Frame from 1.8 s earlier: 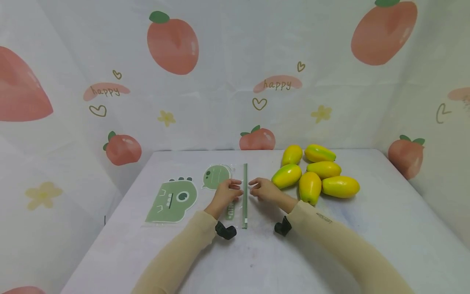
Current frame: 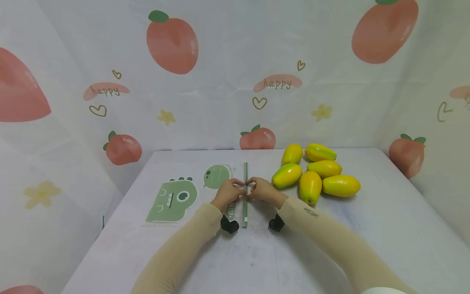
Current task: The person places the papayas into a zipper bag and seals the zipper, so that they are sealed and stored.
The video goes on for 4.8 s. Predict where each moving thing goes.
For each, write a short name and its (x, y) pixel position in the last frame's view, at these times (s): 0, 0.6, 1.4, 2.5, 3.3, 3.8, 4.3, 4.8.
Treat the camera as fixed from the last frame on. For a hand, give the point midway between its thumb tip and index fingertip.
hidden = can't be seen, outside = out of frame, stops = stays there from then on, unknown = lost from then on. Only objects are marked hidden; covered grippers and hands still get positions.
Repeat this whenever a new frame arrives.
clear zipper bag with green dinosaur print: (198, 195) (203, 193) (213, 192) (211, 192) stops
left hand: (243, 191) (241, 185) (233, 181) (233, 179) (237, 177) stops
right hand: (244, 193) (244, 192) (255, 182) (254, 183) (249, 178) (263, 167) (294, 158) (313, 165)

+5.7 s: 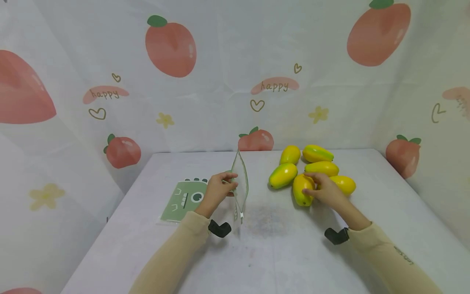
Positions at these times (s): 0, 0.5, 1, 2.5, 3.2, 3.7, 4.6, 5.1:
yellow papaya: (303, 190) (299, 193) (298, 193) (286, 193) (284, 181) (270, 174) (253, 180) (255, 181)
right hand: (303, 182) (299, 187) (295, 188) (288, 193) (288, 179) (274, 172) (254, 179) (256, 180)

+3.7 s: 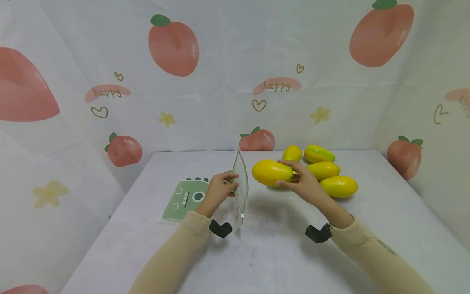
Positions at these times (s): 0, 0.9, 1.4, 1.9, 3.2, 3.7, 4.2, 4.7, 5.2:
yellow papaya: (272, 173) (255, 180) (257, 181) (255, 184) (250, 186) (246, 187) (245, 187) (245, 187) (246, 191)
right hand: (276, 171) (256, 179) (258, 180) (254, 182) (254, 181) (252, 182) (251, 184) (251, 184) (256, 176)

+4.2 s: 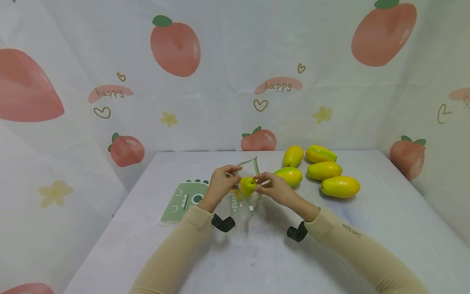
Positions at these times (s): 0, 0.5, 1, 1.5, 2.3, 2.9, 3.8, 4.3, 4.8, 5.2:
right hand: (252, 184) (253, 184) (257, 176) (271, 164) (285, 164) (287, 167) (284, 174) (284, 175) (285, 173) (285, 169)

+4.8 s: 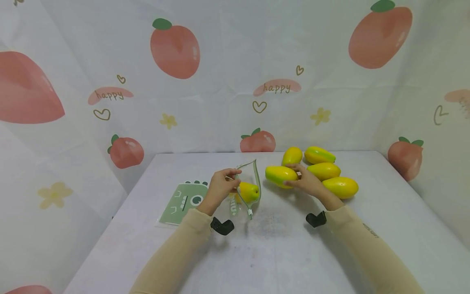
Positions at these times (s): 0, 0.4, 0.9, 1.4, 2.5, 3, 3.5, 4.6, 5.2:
yellow papaya with green streak: (281, 176) (280, 172) (274, 173) (266, 190) (258, 195) (254, 195) (247, 197) (241, 199) (241, 199)
right hand: (284, 174) (284, 170) (278, 172) (269, 188) (260, 194) (258, 193) (254, 195) (268, 182) (302, 167)

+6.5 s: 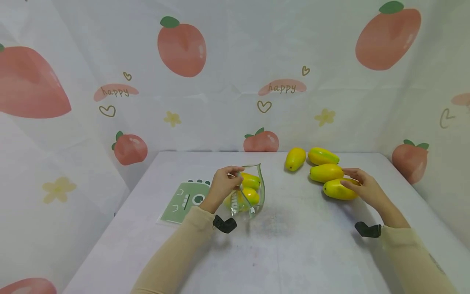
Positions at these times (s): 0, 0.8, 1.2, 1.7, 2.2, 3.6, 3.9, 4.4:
yellow papaya: (342, 189) (342, 192) (342, 191) (336, 179) (318, 171) (273, 193) (267, 194) (262, 193)
right hand: (341, 176) (341, 186) (342, 185) (335, 173) (319, 166) (269, 190) (263, 192) (258, 192)

